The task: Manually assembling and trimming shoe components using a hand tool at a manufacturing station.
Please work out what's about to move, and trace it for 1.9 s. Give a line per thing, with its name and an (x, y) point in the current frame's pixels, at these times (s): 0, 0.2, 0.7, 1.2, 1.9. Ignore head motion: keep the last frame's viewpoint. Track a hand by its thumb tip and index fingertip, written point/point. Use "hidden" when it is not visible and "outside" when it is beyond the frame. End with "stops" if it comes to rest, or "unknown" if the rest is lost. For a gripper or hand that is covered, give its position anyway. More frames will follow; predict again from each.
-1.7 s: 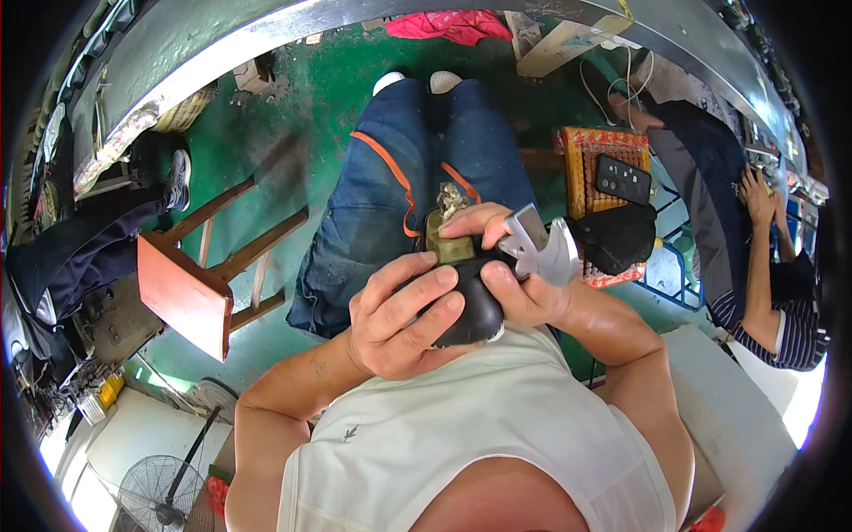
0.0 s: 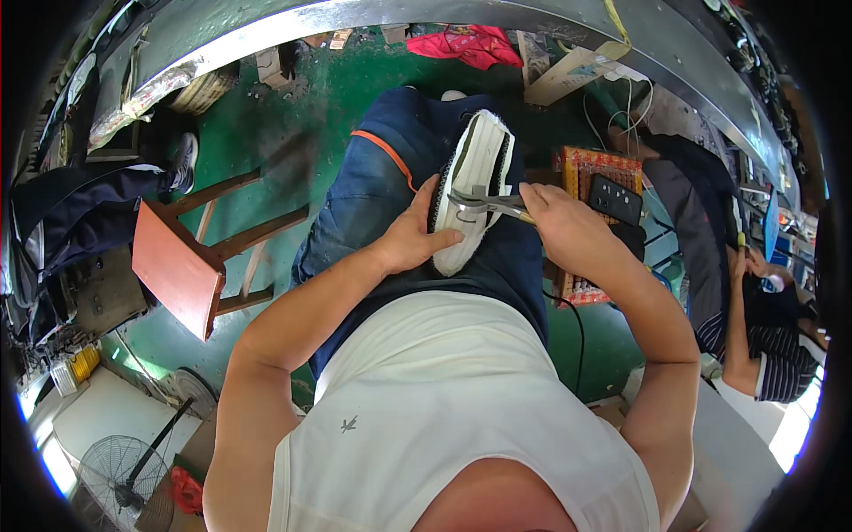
metal lasting pliers: (499, 205) (490, 202) (494, 206) (483, 213) (493, 182)
left hand: (456, 237)/(437, 177) (456, 238)/(438, 177) (460, 236)/(437, 171) (414, 166)/(438, 169) (428, 176)/(427, 159)
right hand: (544, 223)/(525, 187) (535, 215)/(516, 185) (524, 230)/(521, 207) (495, 241)/(502, 230) (509, 207)/(514, 198)

